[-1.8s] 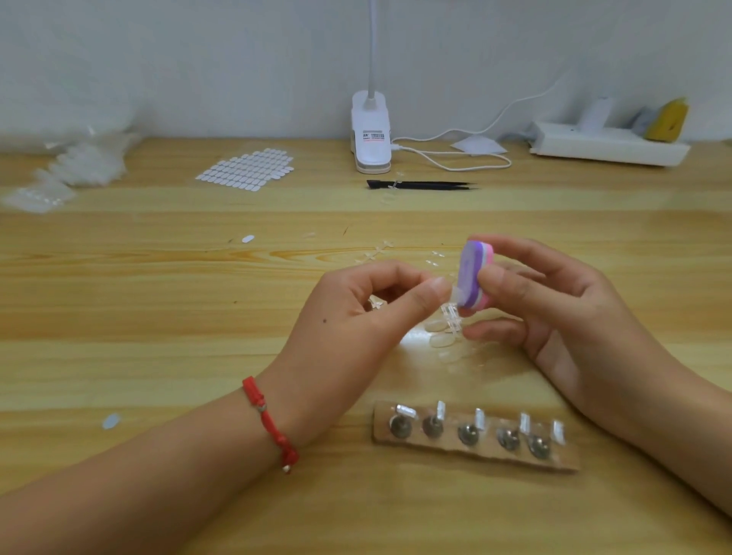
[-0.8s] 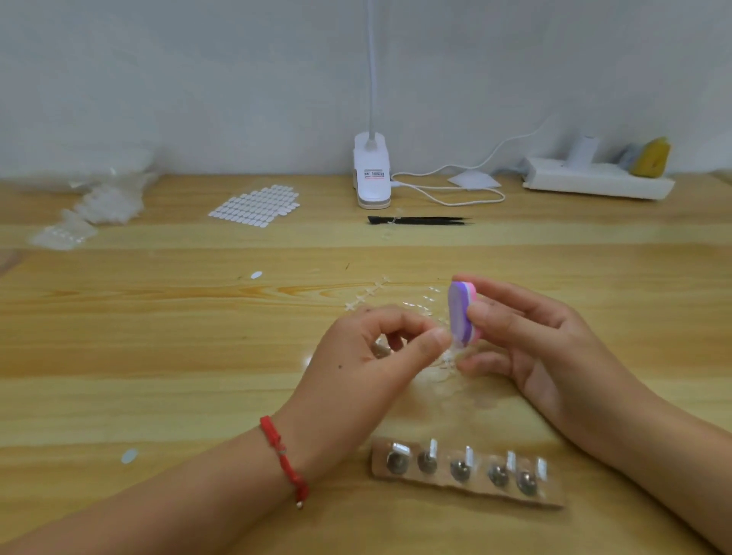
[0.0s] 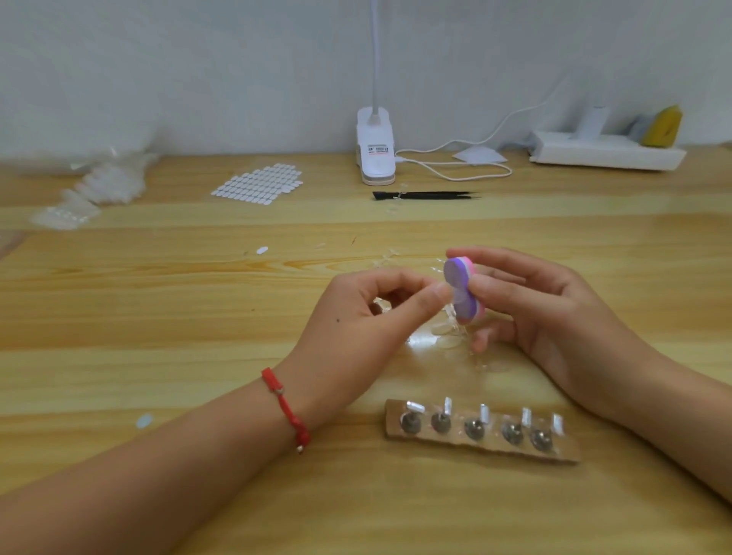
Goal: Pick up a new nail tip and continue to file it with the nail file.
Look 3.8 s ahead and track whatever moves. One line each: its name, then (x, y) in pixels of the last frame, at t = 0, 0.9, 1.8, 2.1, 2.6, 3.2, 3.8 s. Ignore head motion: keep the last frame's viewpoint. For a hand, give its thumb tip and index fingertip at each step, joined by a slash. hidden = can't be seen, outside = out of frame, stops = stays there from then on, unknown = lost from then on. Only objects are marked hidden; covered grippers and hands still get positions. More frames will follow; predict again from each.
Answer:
purple and pink nail buffer: (462, 288) (466, 289) (470, 292) (469, 294) (454, 298) (444, 310) (450, 304)
clear artificial nail tip: (457, 295) (471, 308) (466, 295) (463, 281) (451, 284) (443, 288) (442, 295)
left hand: (452, 283)/(457, 294) (475, 295)/(475, 312) (472, 290)/(472, 302) (471, 276)/(467, 288) (454, 279)/(454, 299) (462, 282)/(443, 306) (441, 286)/(436, 311)
right hand: (470, 290)/(439, 263) (476, 288)/(439, 263) (477, 289)/(441, 272) (477, 291)/(444, 267) (466, 300)/(458, 271) (458, 308)/(451, 287) (456, 323)/(462, 290)

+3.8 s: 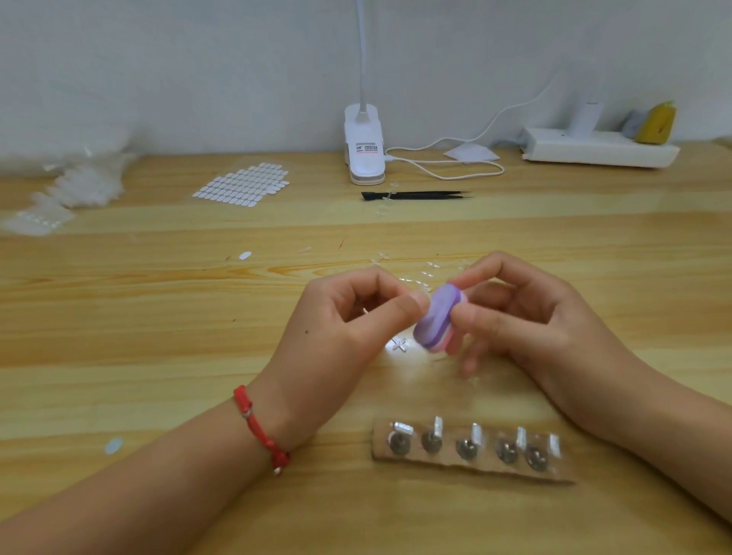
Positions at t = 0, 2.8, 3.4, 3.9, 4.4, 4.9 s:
purple and pink nail buffer: (439, 317) hidden (536, 383) (553, 389) (565, 284) (460, 296)
cardboard strip with five metal nail stands: (472, 452) hidden (447, 448) (459, 449) stops
clear artificial nail tip: (431, 307) (421, 293) (420, 291) (422, 292) (425, 295) (434, 289)
left hand: (430, 297)/(424, 324) (417, 274)/(421, 304) (418, 275)/(423, 304) (425, 274)/(427, 305) (439, 278)/(432, 305) (434, 281)/(440, 295)

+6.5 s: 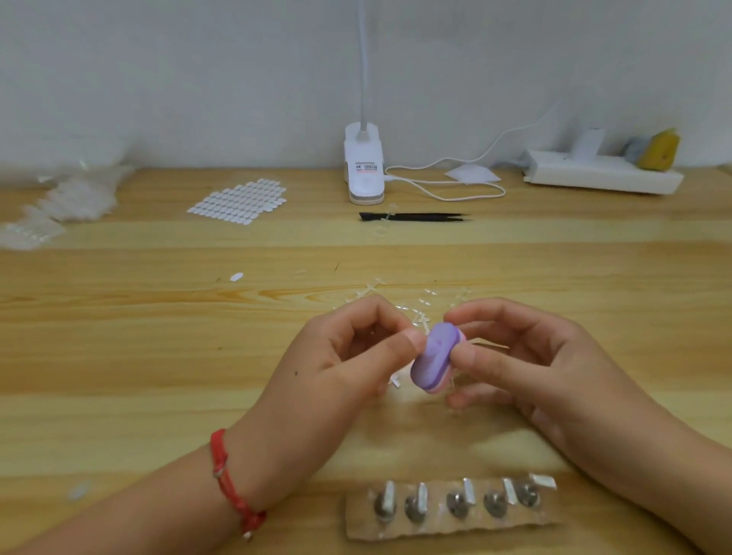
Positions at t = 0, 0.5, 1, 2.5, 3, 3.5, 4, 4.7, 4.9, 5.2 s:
purple and pink nail buffer: (437, 357) (424, 370) (437, 346) (429, 368) (426, 380) (438, 358) (440, 357) (436, 378) (440, 354) (436, 358)
clear artificial nail tip: (426, 351) (424, 344) (416, 347) (422, 346) (420, 343) (431, 357) (439, 364) (426, 344) (431, 353) (428, 348)
left hand: (431, 336)/(421, 358) (425, 330)/(418, 350) (416, 330)/(398, 362) (425, 327)/(419, 359) (420, 324)/(415, 358) (429, 334)/(429, 372) (441, 344)/(440, 378) (430, 332)/(421, 362) (436, 339)/(430, 368) (438, 334)/(423, 365)
right hand: (466, 366)/(440, 327) (431, 391)/(433, 346) (463, 360)/(439, 316) (456, 367)/(424, 328) (430, 394)/(423, 346) (441, 362)/(426, 320) (471, 356)/(435, 321) (466, 375)/(429, 339) (476, 360)/(439, 322) (470, 363)/(438, 327)

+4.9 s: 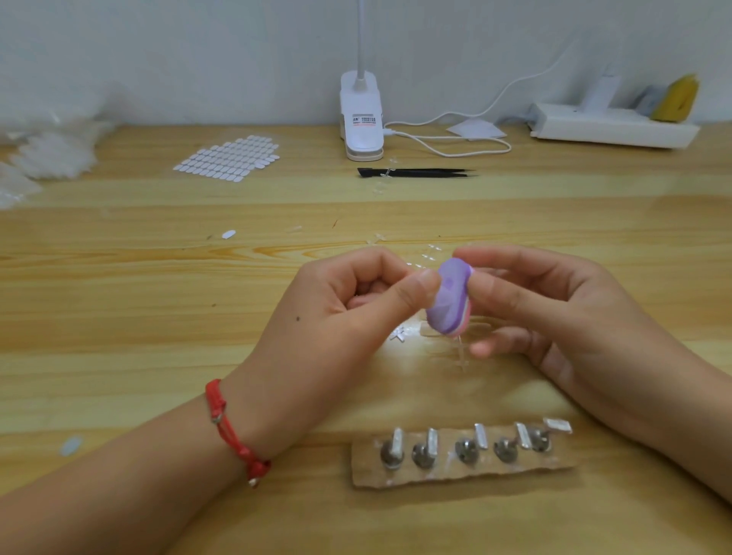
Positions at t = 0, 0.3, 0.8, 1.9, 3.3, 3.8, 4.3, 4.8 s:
purple and pink nail buffer: (451, 296) (446, 301) (449, 293) (447, 297) (474, 273) (469, 271) (462, 294) (457, 299)
clear artificial nail tip: (440, 296) (437, 292) (435, 290) (435, 279) (441, 288) stops
left hand: (447, 279)/(439, 313) (448, 274)/(431, 312) (443, 273)/(426, 310) (440, 266)/(433, 302) (444, 273)/(440, 310) (447, 262)/(450, 300) (452, 269)/(456, 298) (451, 267)/(452, 297)
right hand: (490, 301)/(449, 264) (483, 304)/(448, 270) (491, 302)/(462, 271) (441, 364)/(452, 270) (458, 340)/(482, 259) (477, 330)/(475, 253) (454, 346)/(474, 273) (444, 356)/(475, 269)

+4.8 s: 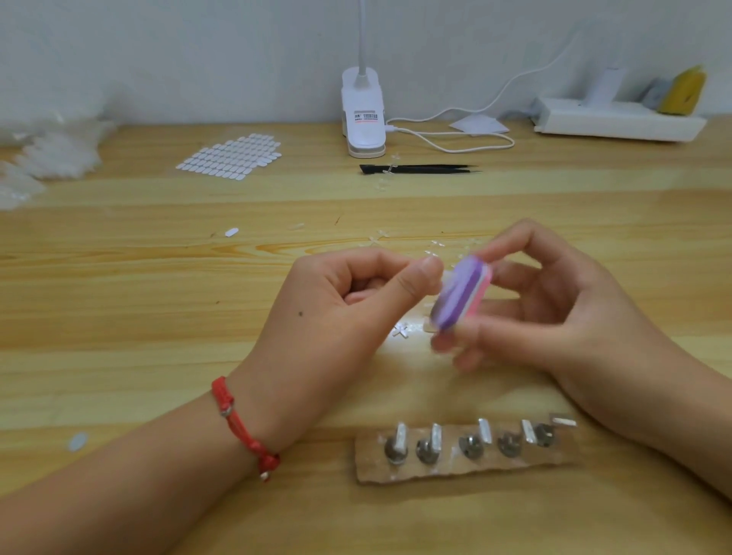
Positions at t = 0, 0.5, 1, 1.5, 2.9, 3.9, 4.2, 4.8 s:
purple and pink nail buffer: (461, 294) (473, 283) (460, 287) (512, 287) (556, 309) (549, 326) stops
clear artificial nail tip: (447, 281) (443, 282) (446, 280) (435, 263) (479, 302) (402, 447) (403, 435) (397, 438)
left hand: (454, 262)/(456, 292) (452, 262)/(451, 291) (451, 265)/(450, 298) (435, 240)/(448, 259) (494, 322)/(482, 283) (420, 503)/(412, 444) (419, 485)/(411, 427) (436, 500)/(419, 410)
right hand: (448, 351)/(479, 264) (473, 330)/(490, 265) (465, 322)/(447, 249) (504, 326)/(494, 270) (479, 304)/(476, 330) (512, 312)/(513, 327) stops

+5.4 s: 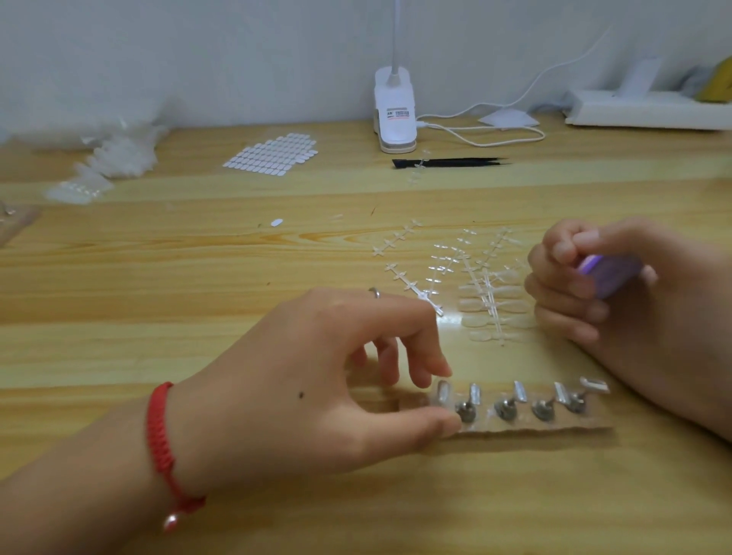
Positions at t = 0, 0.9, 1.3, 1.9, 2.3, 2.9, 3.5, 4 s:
purple and pink nail buffer: (607, 272) (633, 257) (642, 244) (614, 255) (610, 258) (607, 263) (621, 256) (586, 266)
clear plastic sprue of nail tips: (491, 301) (511, 301) (517, 242) (527, 250) (529, 254) (528, 264) (539, 255) (529, 256)
clear artificial nail tip: hidden hidden hidden (504, 251) (501, 253) (505, 259) (504, 250) (450, 234)
left hand: (470, 429)/(445, 379) (514, 303)/(482, 286) (511, 260)/(482, 251) (515, 248)/(505, 251) (507, 260)/(505, 263) (522, 265)/(519, 270) (520, 260)/(507, 268) (451, 237)/(448, 261)
right hand: (578, 248)/(576, 267) (602, 227)/(596, 245) (564, 222)/(553, 219) (512, 257)/(516, 258) (533, 254)/(511, 277) (535, 262)/(506, 285) (531, 254)/(514, 268) (505, 279)/(491, 230)

